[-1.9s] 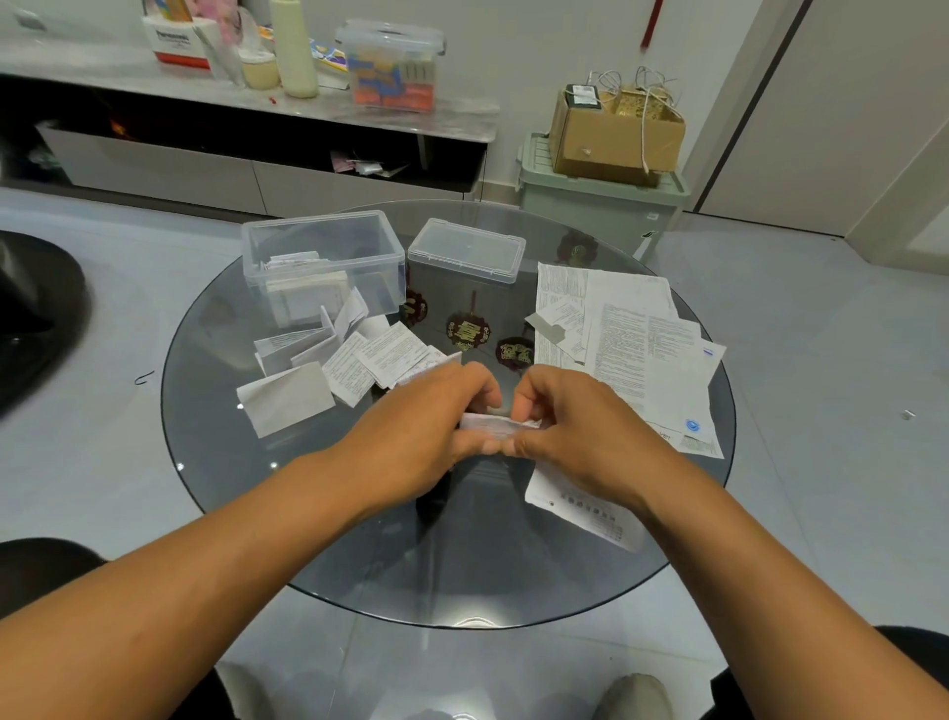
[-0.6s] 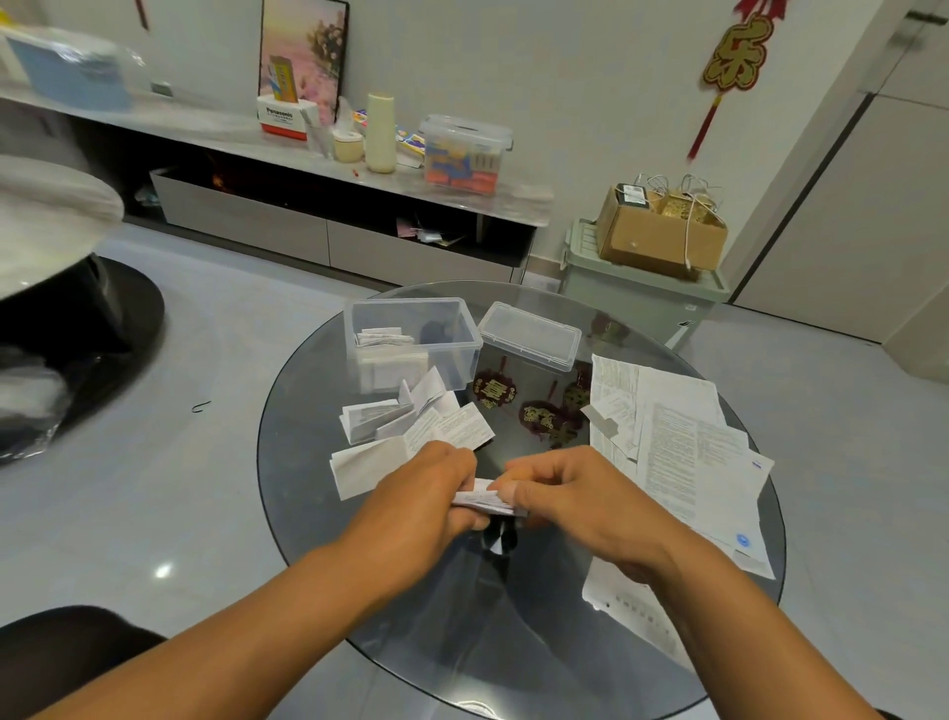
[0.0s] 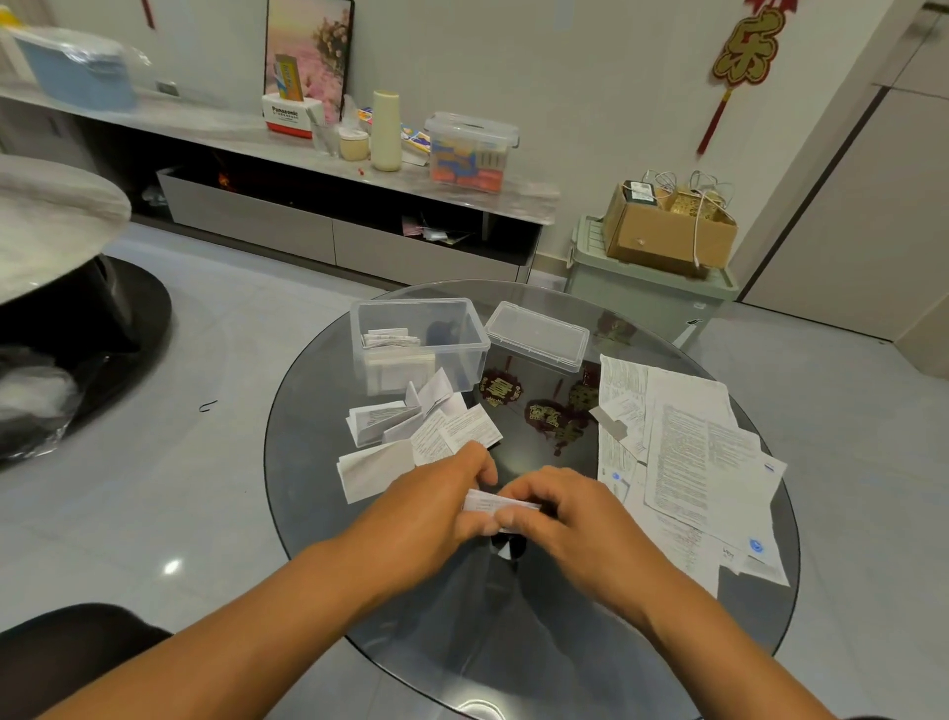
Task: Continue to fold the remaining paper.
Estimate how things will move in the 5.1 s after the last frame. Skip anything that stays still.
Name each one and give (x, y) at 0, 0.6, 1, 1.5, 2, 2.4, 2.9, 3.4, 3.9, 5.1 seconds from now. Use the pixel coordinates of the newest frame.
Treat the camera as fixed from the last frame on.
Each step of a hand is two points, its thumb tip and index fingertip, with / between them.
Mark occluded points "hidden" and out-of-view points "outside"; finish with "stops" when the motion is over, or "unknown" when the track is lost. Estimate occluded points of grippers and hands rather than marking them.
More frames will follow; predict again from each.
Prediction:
folded white paper bundle: (498, 505) (506, 516) (490, 522) (453, 544) (482, 498) (501, 452) (505, 451) (470, 471) (459, 452) (475, 473)
folded blank white paper: (375, 469) (375, 469) (393, 468) (430, 519) hidden hidden hidden hidden hidden hidden
left hand: (506, 521)/(493, 493) (501, 524)/(485, 520) (419, 467)/(380, 407) (400, 521)/(391, 508) (418, 434)/(419, 423) (441, 455)/(427, 405) (428, 439)/(419, 443) (435, 472)/(439, 449) (446, 488)/(452, 451) (462, 493)/(478, 441)
right hand: (497, 509)/(493, 510) (498, 529)/(512, 505) (498, 520)/(497, 528) (456, 547)/(450, 534) (486, 506)/(465, 471) (492, 464)/(503, 467) (489, 462)/(509, 463) (507, 496)/(503, 489) (461, 461)/(448, 442) (456, 497)/(475, 464)

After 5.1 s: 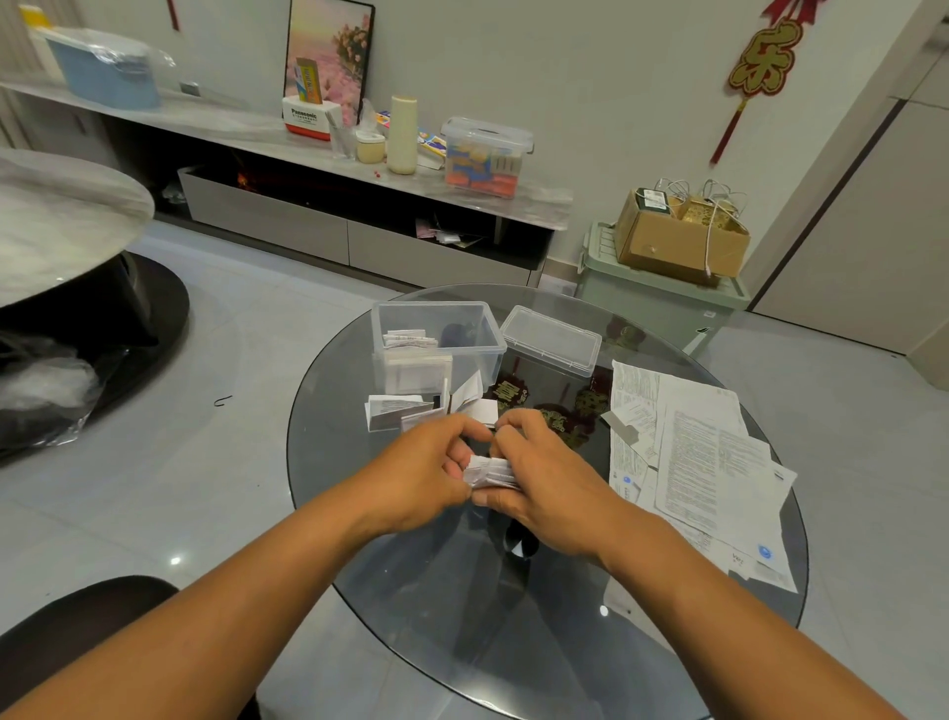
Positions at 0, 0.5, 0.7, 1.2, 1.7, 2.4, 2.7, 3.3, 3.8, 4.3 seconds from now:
folded white paper bundle: (491, 472) (483, 467) (493, 473) (499, 453) (475, 458) (481, 443) (476, 451) (485, 474) (467, 468) (475, 469)
folded white paper: (394, 411) (394, 411) (394, 411) (394, 411) (389, 402) (447, 426) hidden hidden hidden hidden
folded white paper: (430, 411) (430, 411) (430, 411) (430, 411) (430, 411) hidden hidden (427, 419) (446, 439) hidden
left hand: (477, 492)/(494, 441) (497, 491)/(504, 442) (490, 472)/(492, 477) (490, 485)/(495, 452) (375, 391)/(367, 398) (451, 424)/(451, 412) (464, 485)/(481, 398) (433, 432)/(428, 402) (462, 461)/(458, 452) (455, 484)/(490, 469)
right hand: (472, 495)/(491, 464) (467, 493)/(466, 402) (468, 499)/(479, 391) (493, 469)/(485, 427) (478, 468)/(499, 472) (476, 454)/(485, 453) (491, 460)/(476, 418) (495, 481)/(509, 482) (472, 483)/(455, 462) (492, 477)/(508, 476)

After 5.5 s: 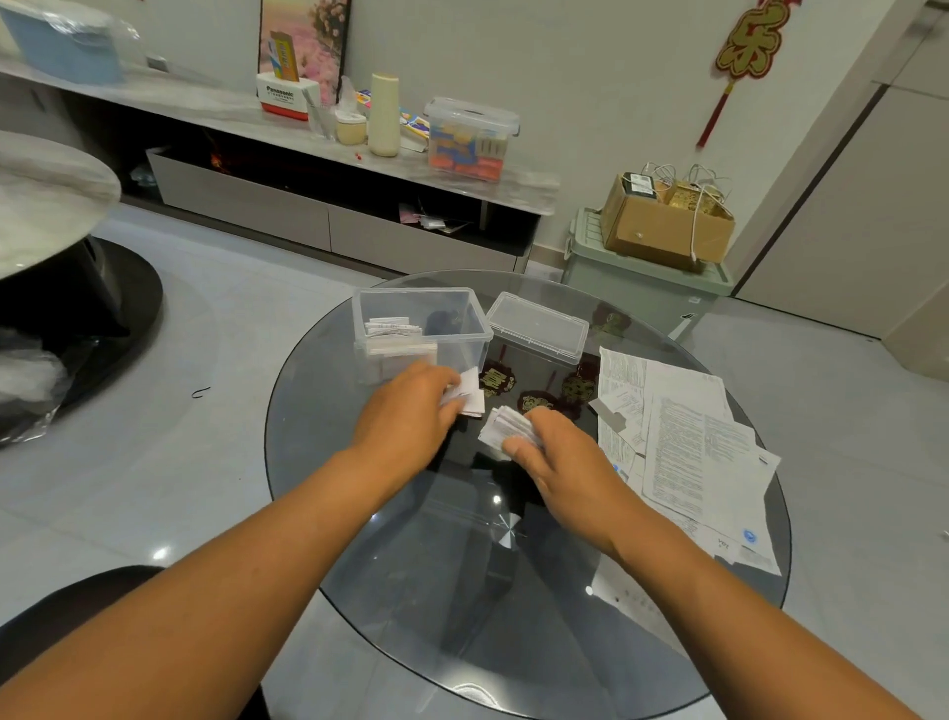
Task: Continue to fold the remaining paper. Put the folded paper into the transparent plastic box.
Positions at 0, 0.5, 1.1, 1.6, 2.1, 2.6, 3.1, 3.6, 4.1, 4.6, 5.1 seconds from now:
folded white paper bundle: (509, 430) (477, 432) (522, 382) (493, 383) (509, 304) (509, 344) (476, 368) hidden hidden hidden (413, 331)
transparent plastic box: (421, 333) (421, 333) (421, 333) (421, 333) (470, 397) (487, 413) (490, 415) (487, 405) (473, 397) (438, 343) (435, 338)
printed leaflet with blue logo: (707, 466) (707, 466) (707, 466) (707, 466) (707, 466) (707, 466) (707, 466) (707, 466) (707, 466) (707, 466) (741, 463)
long white receipt: (630, 592) (630, 592) (630, 592) (630, 592) (630, 592) (630, 592) (630, 592) (630, 592) (630, 592) (630, 592) (641, 549)
left hand: (463, 395)/(459, 382) (449, 394)/(454, 389) (480, 394)/(498, 397) (441, 365)/(443, 309) (423, 415)/(436, 403) (474, 472)/(476, 376) (465, 455)/(467, 405) (456, 445)/(466, 388) (454, 433)/(459, 389) (422, 398)/(435, 333) (545, 453)/(555, 373)
right hand: (506, 437)/(523, 451) (478, 444)/(485, 443) (522, 373)/(504, 383) (500, 394)/(515, 404) (506, 310)/(515, 323) (503, 333)/(506, 339) (491, 373)/(504, 377) (465, 391)/(464, 393) (472, 388)/(464, 405) (578, 369)/(552, 363) (629, 456)/(626, 424)

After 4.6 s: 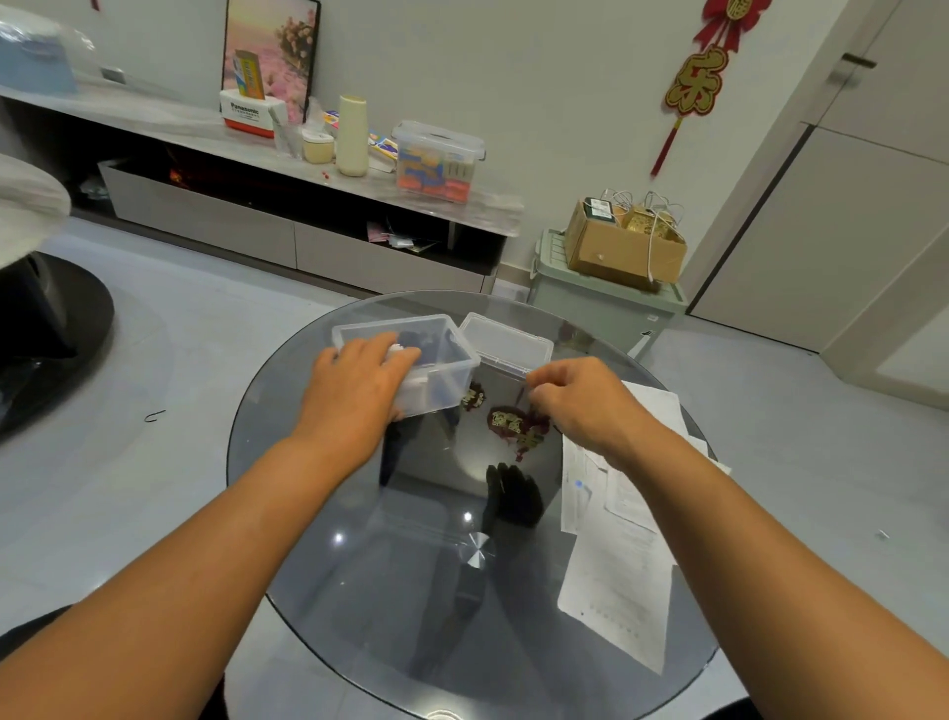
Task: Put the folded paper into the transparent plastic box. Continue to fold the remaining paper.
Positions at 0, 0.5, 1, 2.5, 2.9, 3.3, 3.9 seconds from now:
printed leaflet with blue logo: (667, 472) (692, 479) (599, 487) (627, 477) (589, 482) (580, 520) (571, 493)
long white receipt: (620, 567) (606, 564) (491, 560) (516, 548) (466, 546) (491, 517) (491, 517)
large printed instruction sheet: (647, 414) (633, 417) (626, 433) stops
left hand: (392, 419)/(405, 355) (513, 472)/(522, 394) (531, 523)/(521, 454) (586, 576)/(558, 430) (519, 476)/(503, 394) (509, 566)/(536, 528) (521, 498)/(511, 431)
right hand: (544, 390)/(520, 384) (594, 473)/(591, 442) (554, 534)/(555, 441) (626, 458)/(622, 485) (587, 506)/(584, 517) (567, 583)/(555, 521) (576, 498)/(601, 455)

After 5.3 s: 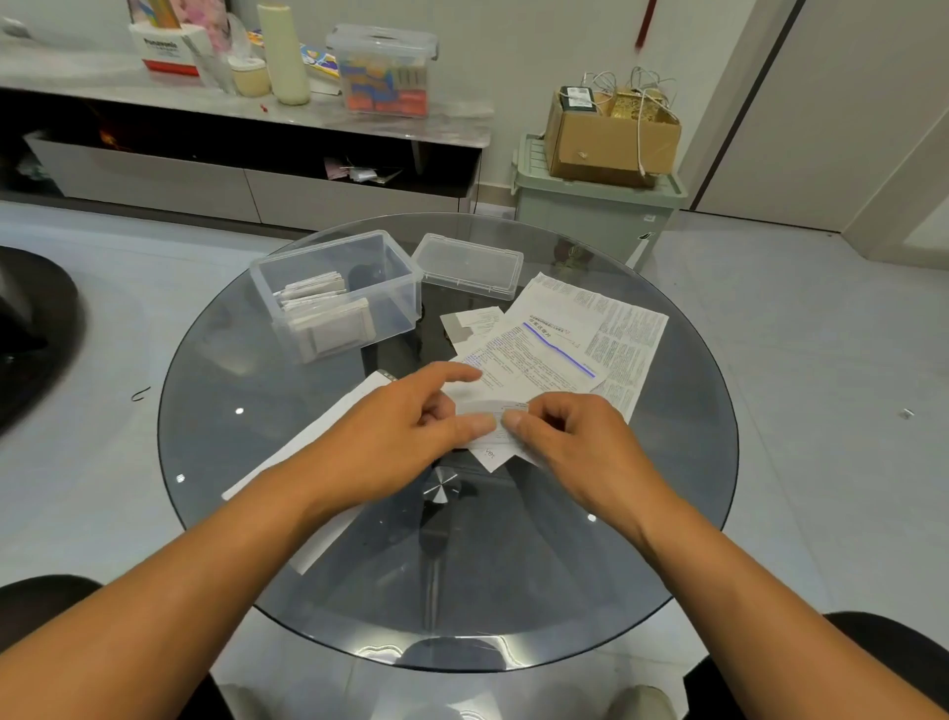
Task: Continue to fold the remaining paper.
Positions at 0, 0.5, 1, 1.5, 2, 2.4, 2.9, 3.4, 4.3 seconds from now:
printed leaflet with blue logo: (489, 422) (485, 425) (424, 355) (303, 377) (297, 381) stops
long white receipt: (319, 453) (319, 453) (319, 453) (354, 471) (429, 502) (453, 539) (452, 577) (467, 550) (464, 505)
left hand: (484, 410)/(483, 378) (479, 440)/(474, 389) (422, 358)/(414, 351) (295, 379)/(266, 348) (450, 489)/(461, 405) (455, 531)/(482, 488) (455, 536)/(483, 487) (431, 534)/(464, 435) (429, 470)/(461, 390)
right hand: (511, 412)/(528, 440) (509, 436)/(516, 407) (519, 405)/(508, 405) (404, 458)/(412, 462) (485, 457)/(458, 460) (490, 512)/(477, 505) outside/(447, 544) (494, 569)/(488, 520) (473, 472)/(478, 422)

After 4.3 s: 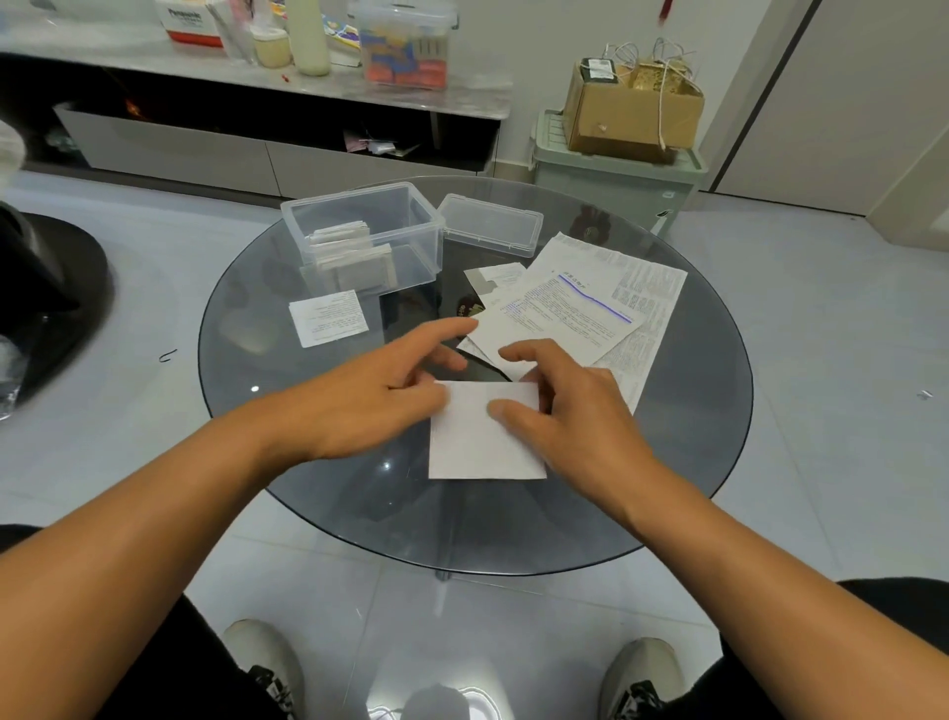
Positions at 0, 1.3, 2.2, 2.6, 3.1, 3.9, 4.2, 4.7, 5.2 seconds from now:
long white receipt: (486, 430) (488, 412) (494, 431) (490, 435) (488, 410) (504, 365) (502, 362) (523, 394) (388, 363)
left hand: (454, 396)/(485, 321) (448, 407)/(478, 356) (471, 434)/(476, 402) (479, 425)/(492, 386) (473, 354)/(484, 335) (483, 388)/(479, 363) (470, 353)/(476, 309) (502, 386)/(511, 390) (366, 355)/(371, 332)
right hand: (495, 402)/(500, 356) (529, 451)/(496, 350) (496, 451)/(525, 423) (498, 452)/(494, 419) (505, 408)/(490, 402) (519, 382)/(520, 365) (523, 388)/(526, 333) (498, 413)/(520, 405) (500, 397)/(532, 345)

